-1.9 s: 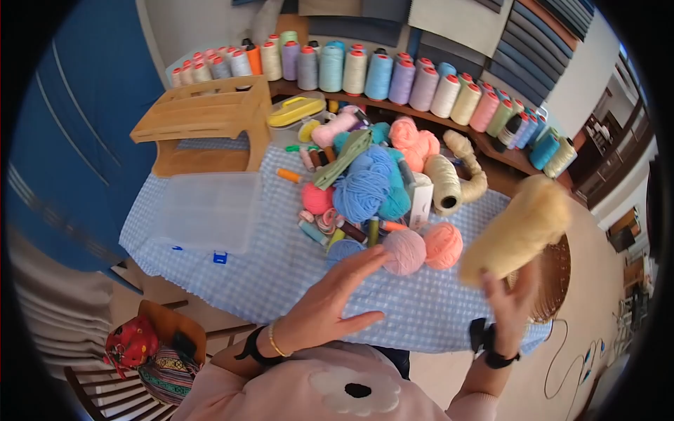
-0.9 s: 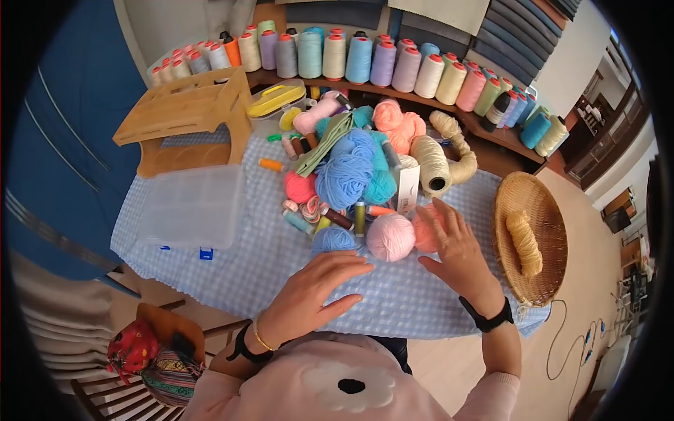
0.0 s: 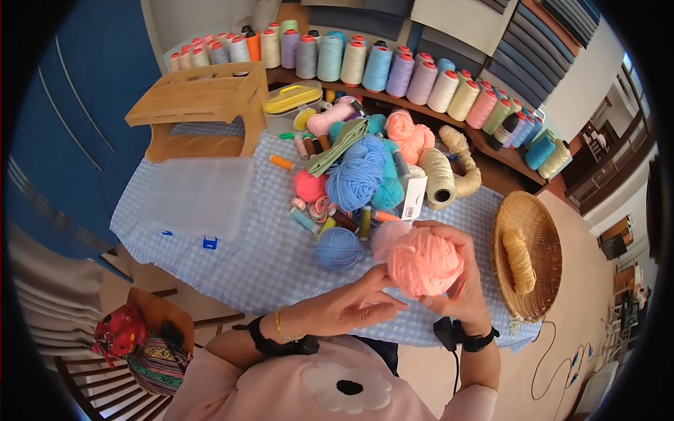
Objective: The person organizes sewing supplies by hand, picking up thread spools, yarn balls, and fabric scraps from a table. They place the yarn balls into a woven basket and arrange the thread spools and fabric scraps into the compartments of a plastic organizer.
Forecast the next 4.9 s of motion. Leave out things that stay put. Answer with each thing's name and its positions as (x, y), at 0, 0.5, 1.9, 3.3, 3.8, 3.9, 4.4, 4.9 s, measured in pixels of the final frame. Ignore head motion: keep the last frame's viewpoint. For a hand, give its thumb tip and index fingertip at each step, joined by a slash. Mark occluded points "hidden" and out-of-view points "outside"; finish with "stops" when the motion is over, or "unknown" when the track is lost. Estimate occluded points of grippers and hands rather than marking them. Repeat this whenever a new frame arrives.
peach yarn ball: (424, 263) (380, 259) (370, 261) (482, 246) (513, 272) stops
left hand: (395, 312)/(408, 269) (389, 288)/(382, 228) (371, 286)/(365, 231) (380, 301)/(383, 249) (341, 275)/(350, 230) (341, 282)/(351, 240) (340, 291)/(349, 242) (337, 297)/(346, 245)
right hand: (416, 305)/(433, 228) (404, 289)/(415, 258) (438, 264)/(444, 255) (450, 280)/(479, 226) (510, 283)/(521, 257) (514, 268)/(528, 243) (460, 204)/(460, 187) (463, 188)/(461, 181)

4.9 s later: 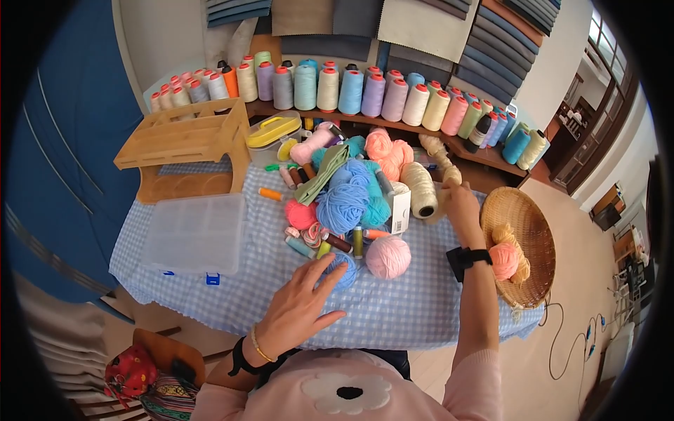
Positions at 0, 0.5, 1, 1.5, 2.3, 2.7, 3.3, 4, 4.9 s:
cream twisted yarn hank: (450, 171) (502, 176) (560, 228) (532, 253) stops
large cone of cream cord: (420, 191) (420, 191) (420, 191) (420, 191) (434, 187) (459, 171) (409, 242) (297, 227) (335, 232)
left hand: (342, 314)/(343, 265) (342, 314)/(344, 265) (340, 314)/(344, 264) (339, 317)/(345, 265) (339, 319)/(342, 265) (336, 316)/(338, 262) (367, 295)/(383, 238) (322, 286)/(276, 204) (336, 269)/(308, 210)
right hand: (446, 194)/(443, 188) (517, 191)/(511, 178) (568, 245)/(563, 234) (521, 240)/(520, 225) (438, 198)/(445, 171) (483, 193)/(469, 167) (454, 289)/(426, 210) (478, 204)/(434, 189) (436, 298)/(429, 297)

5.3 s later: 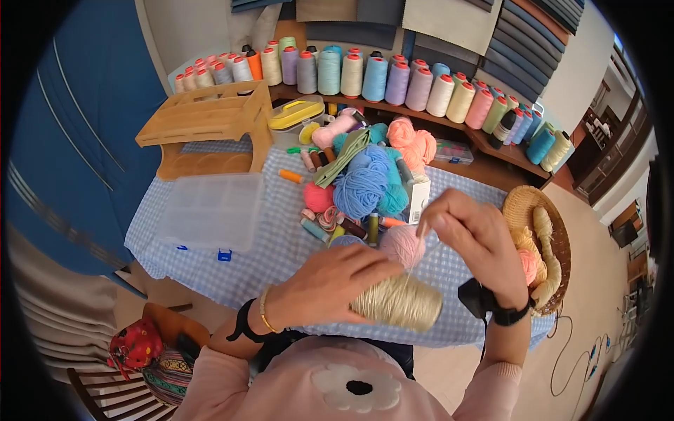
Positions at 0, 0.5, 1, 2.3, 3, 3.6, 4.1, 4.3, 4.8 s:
large cone of cream cord: (395, 299) (367, 223) (355, 214) (344, 211) (404, 317) (409, 353) (378, 260) (359, 224) (365, 234)
left hand: (370, 314)/(396, 265) (373, 276)/(342, 187) (352, 249)/(333, 182) (348, 246)/(332, 191) (385, 345)/(410, 271) (382, 372)/(426, 309) (378, 309)/(340, 197) (370, 267)/(316, 173) (369, 272)/(348, 188)
right hand: (429, 219)/(425, 226) (406, 258)/(404, 254) (410, 316)/(414, 305) (460, 222)/(456, 221) (450, 190)/(445, 196) (445, 155)/(440, 160) (433, 224)/(434, 224) (426, 253)/(427, 244) (384, 271)/(385, 263)

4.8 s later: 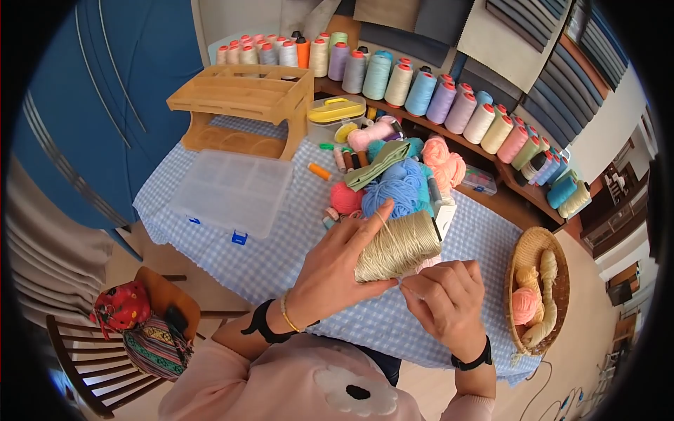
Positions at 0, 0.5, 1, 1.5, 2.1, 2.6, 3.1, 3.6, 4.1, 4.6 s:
large cone of cream cord: (397, 246) (395, 255) (397, 260) (396, 262) (393, 262) (398, 259) (422, 285) (413, 255) (399, 234) (402, 241)
left hand: (389, 283)/(391, 198) (391, 288)/(405, 220) (395, 293)/(417, 238) (394, 292)/(414, 234) (392, 288)/(408, 223) (392, 287)/(404, 226) (407, 301)/(424, 239) (393, 262)/(408, 205) (382, 247)/(379, 186) (389, 253)/(386, 193)
right hand: (405, 285)/(411, 278) (409, 261)/(418, 253) (420, 254)/(427, 251) (417, 248)/(423, 244) (409, 261)/(415, 249) (427, 256)/(430, 236) (513, 254)/(441, 195) (419, 264)/(408, 258) (437, 270)/(439, 265) (423, 273)/(435, 265)

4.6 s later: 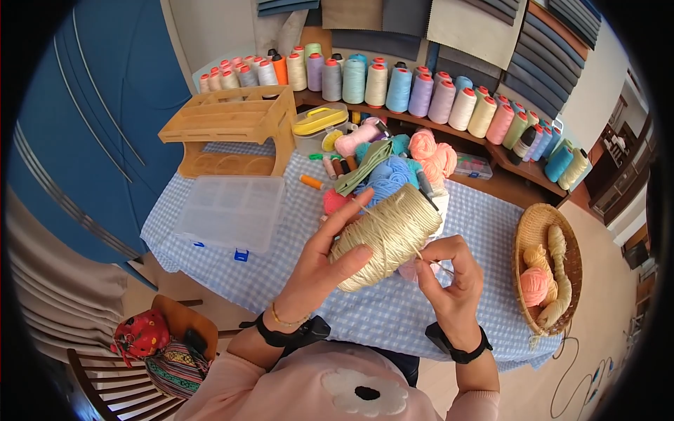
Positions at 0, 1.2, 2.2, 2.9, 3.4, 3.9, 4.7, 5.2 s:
large cone of cream cord: (385, 238) (374, 237) (377, 237) (365, 229) (367, 228) (393, 261) (380, 251) (368, 243)
left hand: (372, 251)/(365, 194) (367, 260)/(350, 200) (377, 275)/(351, 210) (366, 261)/(339, 204) (364, 259)/(339, 202) (382, 284)/(376, 222) (331, 230)/(386, 230) (328, 223)/(384, 220)
right hand: (415, 267)/(424, 258) (418, 262)/(416, 251) (415, 269)/(419, 259) (414, 291)/(417, 286) (403, 309)/(403, 298) (420, 289)/(417, 272) (441, 260)/(444, 248) (427, 268)/(428, 258)

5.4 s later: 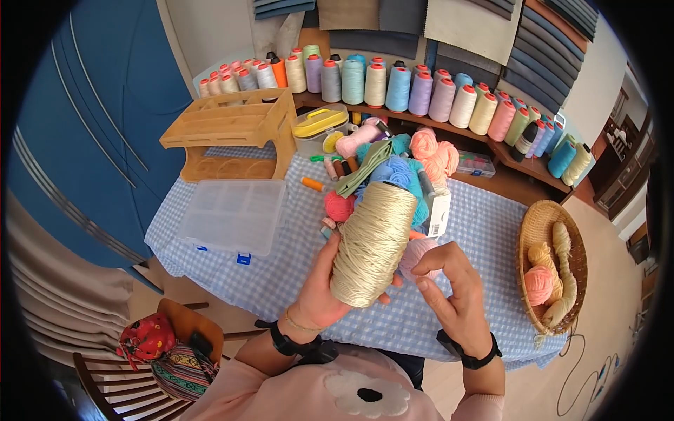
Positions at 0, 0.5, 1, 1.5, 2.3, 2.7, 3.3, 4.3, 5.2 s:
large cone of cream cord: (373, 244) (377, 244) (374, 240) (380, 251) (374, 253) (374, 256) (378, 261) (374, 277) (382, 276)
left hand: (328, 229)/(383, 222) (365, 266)/(359, 218) (374, 269)/(348, 214) (365, 266)/(362, 225) (338, 246)/(374, 224) (327, 242)/(386, 235) (348, 263)/(387, 231) (367, 318)/(368, 244) (378, 323)/(369, 240)
right hand: (415, 283)/(421, 270) (400, 282)/(407, 274) (446, 266)/(441, 256) (459, 270)/(434, 267) (440, 270)/(433, 263) (401, 297)/(412, 281) (403, 291)/(415, 278) (410, 290)/(420, 275) (416, 291)/(425, 283)

